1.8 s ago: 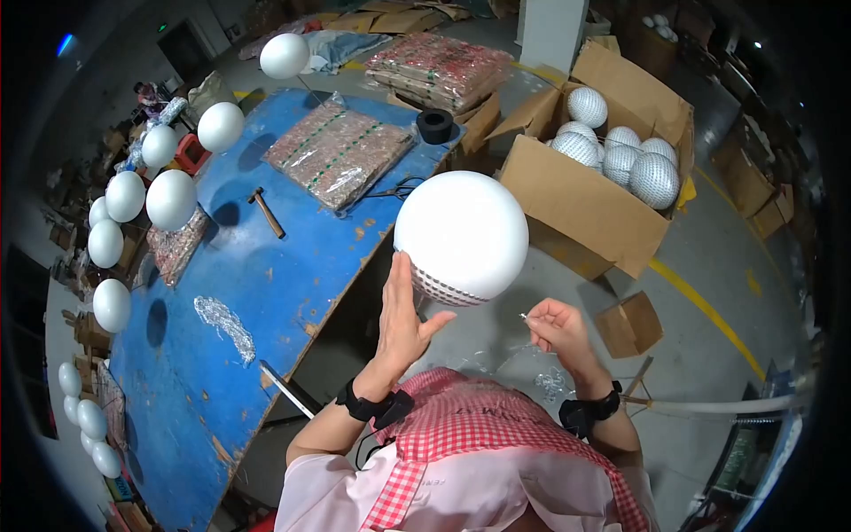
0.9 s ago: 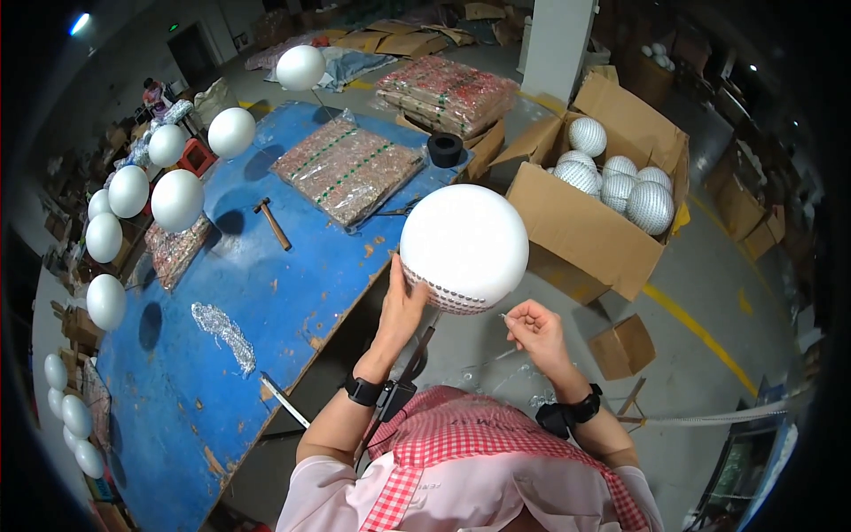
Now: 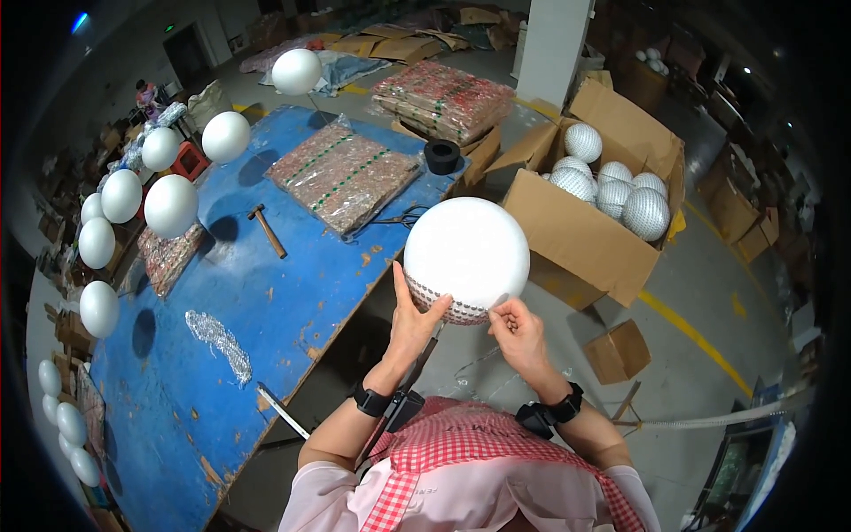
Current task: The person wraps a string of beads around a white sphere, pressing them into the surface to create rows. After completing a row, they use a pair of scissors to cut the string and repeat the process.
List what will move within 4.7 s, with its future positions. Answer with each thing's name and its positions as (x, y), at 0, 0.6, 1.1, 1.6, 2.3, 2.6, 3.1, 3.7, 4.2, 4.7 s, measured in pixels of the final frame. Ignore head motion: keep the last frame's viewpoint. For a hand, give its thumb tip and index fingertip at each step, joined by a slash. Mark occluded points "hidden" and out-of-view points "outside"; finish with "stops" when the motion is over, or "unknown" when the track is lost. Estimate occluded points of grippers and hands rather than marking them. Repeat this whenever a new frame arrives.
string of silver beads: (488, 313) (478, 308) (510, 318) (505, 336) (501, 311) (503, 310) (518, 321) (515, 332) (525, 328) (510, 321)
left hand: (447, 298)/(397, 265) (473, 306)/(401, 257) (456, 298)/(395, 259) (462, 299)/(401, 264) (442, 287)/(396, 269) (419, 281)/(397, 273) (456, 292)/(405, 270) (456, 290)/(406, 273) (464, 297)/(416, 272) (478, 302)/(419, 267)
right hand: (489, 316)/(495, 318) (481, 308)/(496, 315) (533, 317)/(530, 323) (522, 359)/(526, 363) (513, 316)/(517, 327) (514, 310)/(517, 318) (535, 338)/(540, 345) (537, 342)/(539, 347) (541, 326)/(536, 328) (515, 334)/(520, 337)

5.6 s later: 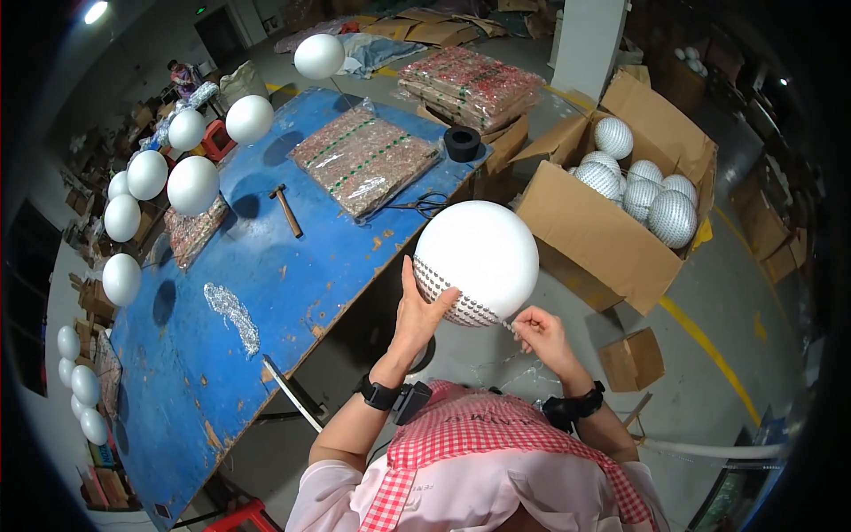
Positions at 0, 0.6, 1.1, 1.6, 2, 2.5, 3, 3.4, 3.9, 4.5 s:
string of silver beads: (505, 325) (520, 329) (508, 332) (509, 334) (504, 347) (498, 344) (511, 337) (501, 329) stops
left hand: (457, 291)/(410, 260) (447, 284)/(409, 260) (433, 276)/(408, 262) (447, 289)/(409, 263) (434, 283)/(409, 261) (454, 301)/(416, 267) (457, 302)/(409, 266) (475, 315)/(420, 262) (450, 296)/(406, 267) (448, 299)/(401, 263)
right hand: (514, 326)/(515, 334) (540, 344)/(534, 355) (521, 343)/(517, 354) (520, 337)/(518, 344) (518, 368)/(518, 371) (509, 359)/(510, 358) (528, 333)/(523, 342) (503, 344)/(505, 346) (516, 338)/(514, 346) (516, 339)/(517, 347)

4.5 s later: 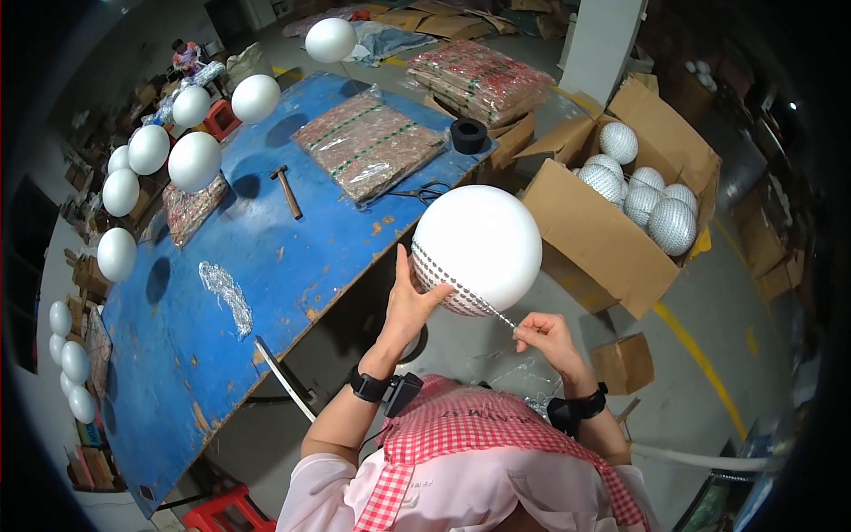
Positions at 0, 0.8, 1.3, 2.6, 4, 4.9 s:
large white foam sphere with bead rows: (477, 250) (465, 241) (463, 240) (472, 247) (483, 255) (485, 254)
string of silver beads: (505, 319) (505, 311) (508, 306) (520, 311) (529, 322) (530, 319)
left hand: (451, 286)/(406, 247) (408, 255)/(388, 244) (411, 254)/(391, 245) (449, 277)/(408, 255) (465, 293)/(416, 261) (469, 289)/(426, 267)
right hand: (517, 331)/(516, 339) (523, 327)/(524, 336) (527, 321)/(526, 330) (539, 329)/(538, 338) (544, 338)/(543, 350) (545, 333)/(542, 340)

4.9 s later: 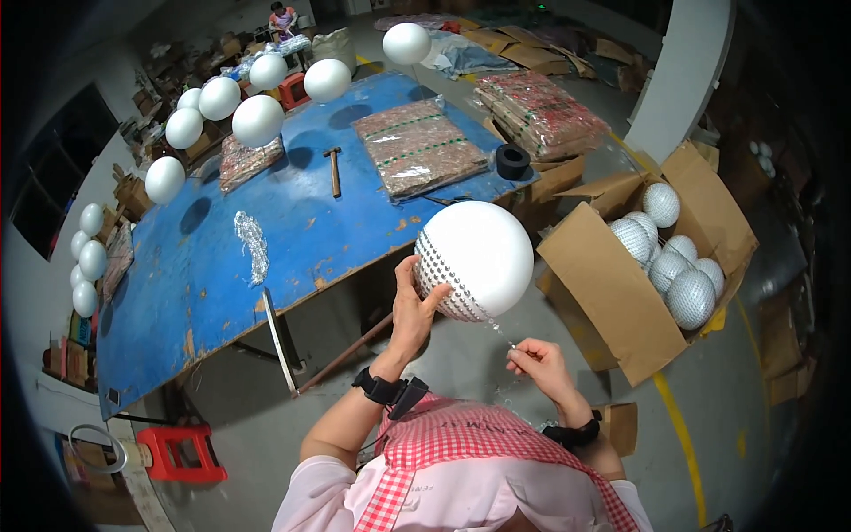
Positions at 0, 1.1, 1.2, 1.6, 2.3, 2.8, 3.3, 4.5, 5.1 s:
large white foam sphere with bead rows: (475, 261) (471, 258) (471, 259) (470, 256) (471, 257) (471, 256) (468, 255) (463, 249) (461, 248)
string of silver beads: (503, 335) (488, 325) (491, 326) (489, 325) (475, 327) (472, 318) (488, 321) (474, 321) (480, 321)
left hand: (449, 288)/(419, 258) (456, 293)/(411, 248) (453, 289)/(410, 246) (446, 277)/(405, 241) (447, 276)/(409, 237) (440, 268)/(406, 235) (405, 243)/(412, 237) (420, 253)/(411, 223) (433, 266)/(403, 224)
right hand: (513, 353)/(509, 360) (492, 349)/(488, 339) (493, 343)/(492, 331) (491, 335)/(493, 328) (478, 343)/(480, 339) (479, 334)/(478, 325) (492, 334)/(486, 340) (482, 336)/(477, 331) (496, 344)/(489, 347)

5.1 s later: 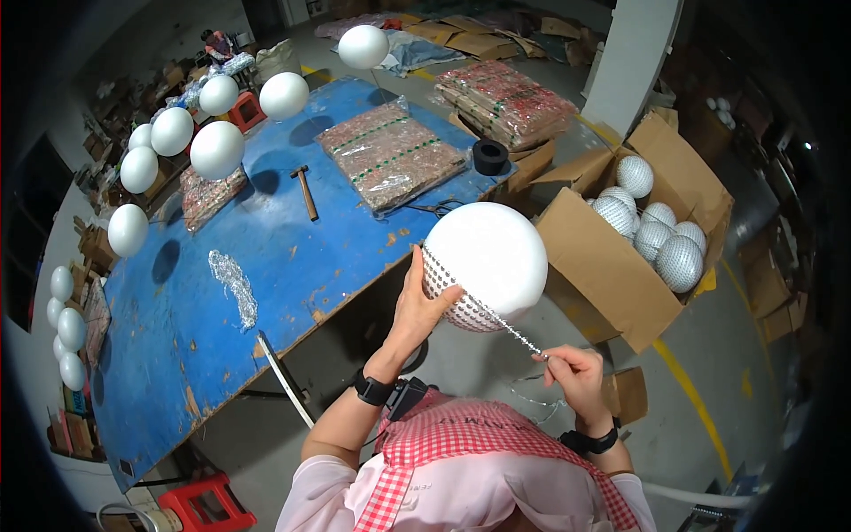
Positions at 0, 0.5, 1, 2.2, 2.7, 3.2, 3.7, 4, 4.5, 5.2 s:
string of silver beads: (524, 340) (528, 346) (521, 334) (528, 327) (522, 324) (522, 322) (512, 312) (516, 312) (518, 316) (520, 318)
left hand: (461, 291)/(414, 248) (466, 294)/(418, 248) (445, 274)/(416, 252) (446, 278)/(412, 253) (433, 265)/(413, 256) (444, 269)/(407, 245) (458, 280)/(417, 241) (449, 272)/(414, 243) (434, 264)/(415, 243) (442, 269)/(417, 250)
right hand: (544, 360)/(537, 363) (556, 363)/(552, 366) (533, 351)/(530, 352) (549, 349)/(540, 352) (535, 337)/(536, 337) (529, 333)/(526, 329) (524, 324)/(519, 324) (525, 324)/(524, 323) stops

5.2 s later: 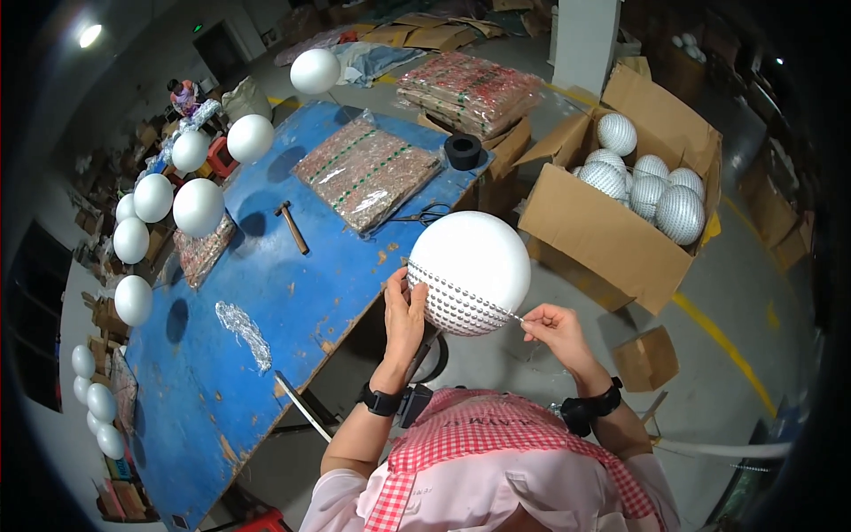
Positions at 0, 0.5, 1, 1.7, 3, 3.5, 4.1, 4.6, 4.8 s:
string of silver beads: (515, 317) (516, 328) (519, 327) (530, 330) (523, 332) (519, 328) (521, 335) (523, 334) (532, 336)
left hand: (425, 285)/(399, 269) (444, 299)/(404, 264) (449, 297)/(409, 269) (442, 289)/(408, 264) (436, 285)/(414, 272) (419, 284)/(411, 273) (440, 292)/(409, 266) (457, 304)/(412, 273) (449, 300)/(413, 272)
right hand: (525, 325)/(522, 326) (527, 338)/(521, 345) (526, 340)/(527, 339) (541, 344)/(539, 345) (532, 345)/(528, 352) (525, 337)/(524, 338) (531, 338)/(526, 346) (532, 346)/(525, 345) (544, 347)/(535, 353)

